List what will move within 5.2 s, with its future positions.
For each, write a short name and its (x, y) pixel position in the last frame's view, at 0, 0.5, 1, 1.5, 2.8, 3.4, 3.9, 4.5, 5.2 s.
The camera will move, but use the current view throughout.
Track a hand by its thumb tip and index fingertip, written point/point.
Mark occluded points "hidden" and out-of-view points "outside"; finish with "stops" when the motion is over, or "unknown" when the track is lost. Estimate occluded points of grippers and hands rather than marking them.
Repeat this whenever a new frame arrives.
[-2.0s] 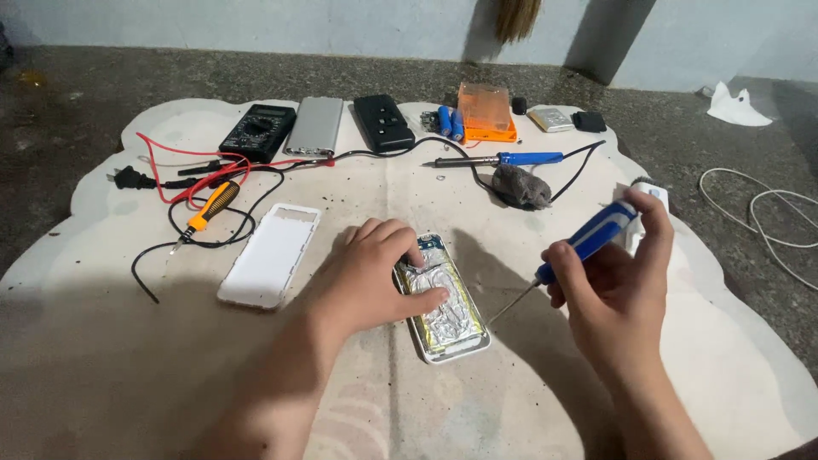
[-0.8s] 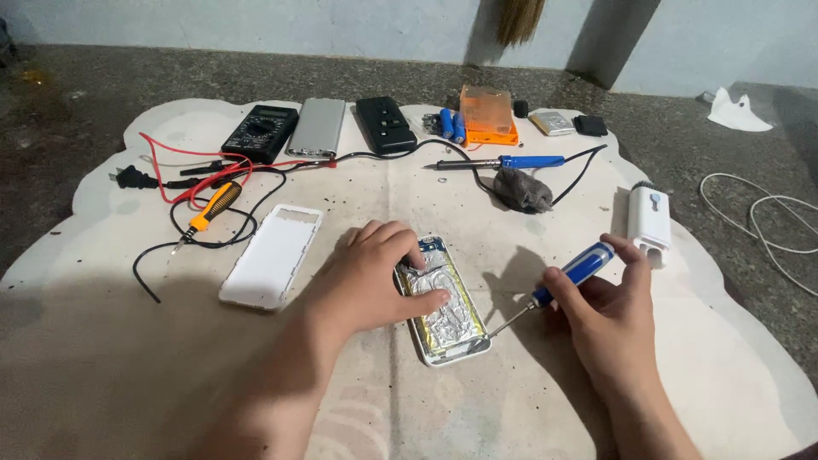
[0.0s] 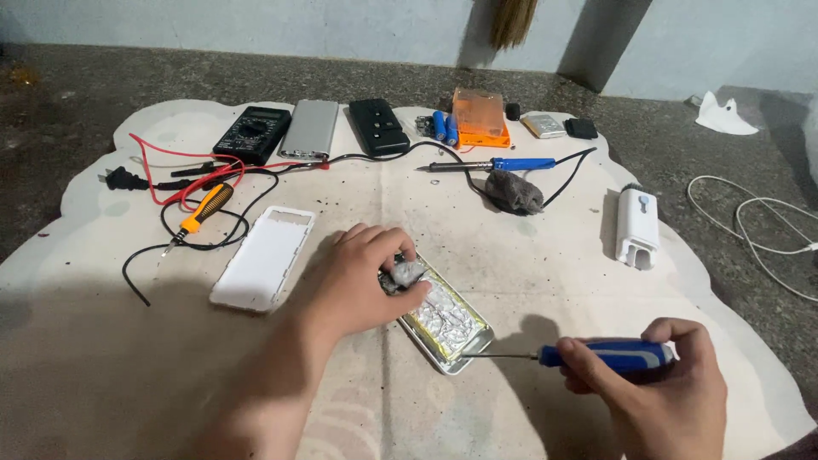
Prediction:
blue-handled screwdriver: (569, 355) (540, 409) (542, 408) (540, 404) (508, 412) (506, 414) (517, 417) (553, 351) (554, 356)
silver pouch battery with yellow edges: (444, 316) (440, 321) (445, 316) (445, 316) (445, 315) (445, 316) (444, 315) (450, 300) (451, 302)
left hand: (424, 290)/(406, 268) (422, 290)/(429, 274) (432, 296)/(413, 274) (432, 296)/(415, 274) (430, 296)/(412, 275) (431, 296)/(413, 275) (431, 295)/(411, 273) (414, 273)/(393, 284) (431, 294)/(426, 285)
right hand: (569, 342)/(647, 344) (573, 377)/(587, 373) (553, 410)/(547, 404) (538, 424)/(532, 410) (524, 424)/(527, 421) (524, 427)/(530, 436) (535, 436)/(544, 456) (569, 363)/(585, 401) (569, 323)/(576, 357)

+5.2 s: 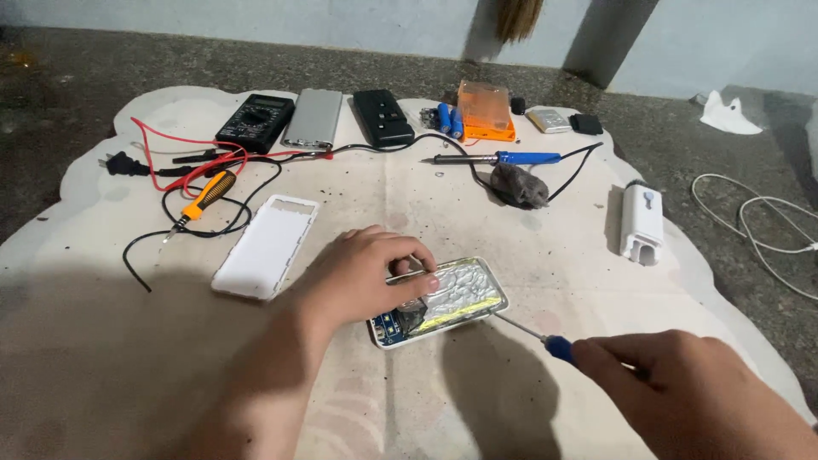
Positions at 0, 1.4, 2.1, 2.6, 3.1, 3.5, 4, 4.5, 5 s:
blue-handled screwdriver: (560, 348) (544, 356) (553, 344) (550, 344) (567, 369) (537, 358) (521, 309) (514, 308) (518, 323)
right hand: (576, 314)/(582, 348) (592, 314)/(594, 334) (599, 314)/(605, 336) (580, 340)/(581, 364) (612, 369)/(605, 393) (575, 345)/(583, 383) (525, 265)/(546, 308) (536, 260)/(552, 308) (548, 283)/(561, 334)

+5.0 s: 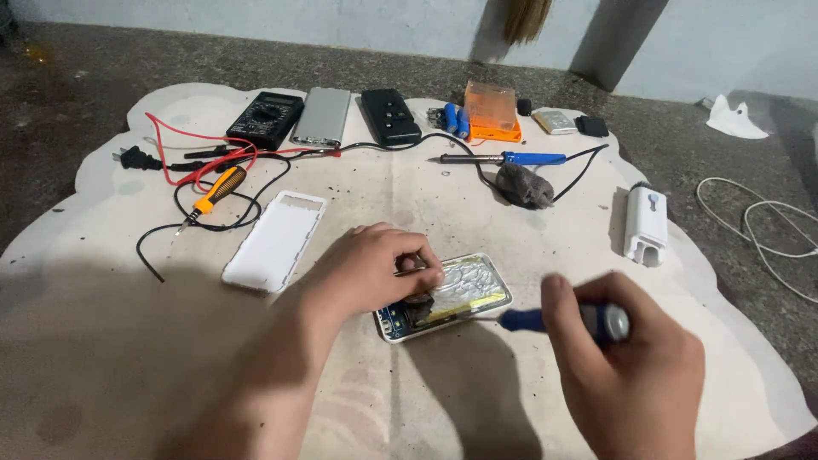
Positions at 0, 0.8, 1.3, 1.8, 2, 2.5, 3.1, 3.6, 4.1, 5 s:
blue-handled screwdriver: (524, 321) (517, 330) (526, 361) (522, 343) (501, 373) (503, 350) (495, 342) (488, 356) (487, 364) (512, 335)
left hand: (438, 279)/(434, 273) (438, 276)/(431, 273) (437, 277)/(434, 274) (435, 277)/(433, 274) (436, 278)/(434, 273) (437, 277)/(433, 276) (438, 276)/(431, 271) (437, 276)/(432, 272) (438, 273)/(432, 274) (429, 267)/(412, 271)
right hand: (554, 281)/(566, 332) (548, 300)/(545, 336) (571, 352)/(566, 397) (558, 316)/(555, 365) (542, 374)/(537, 403) (538, 328)/(540, 372) (523, 327)/(532, 363) (517, 354)/(519, 383) (523, 364)/(517, 389) (555, 322)/(551, 364)

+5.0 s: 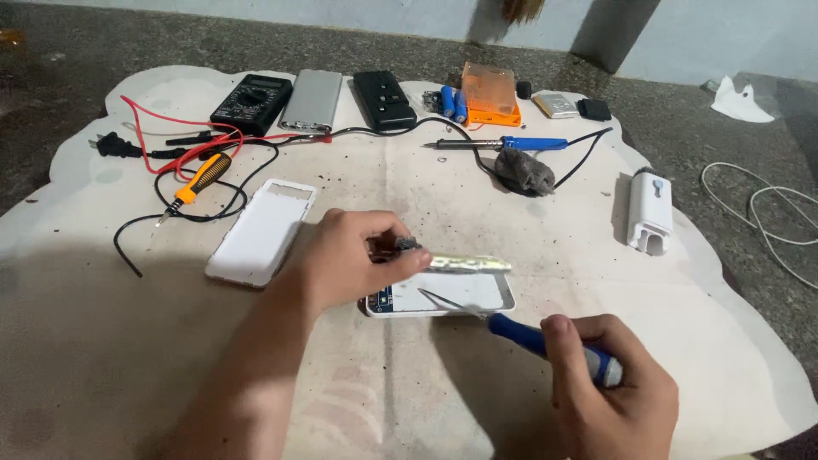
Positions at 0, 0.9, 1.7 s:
blue-handled screwdriver: (511, 328) (530, 243) (543, 233)
silver pouch battery with yellow edges: (458, 263) (428, 224) (353, 186)
left hand: (424, 257)/(406, 262) (394, 199)/(390, 215) (362, 196)/(323, 169)
right hand: (557, 315)/(552, 359) (552, 269)/(544, 250) (566, 267)/(554, 250)

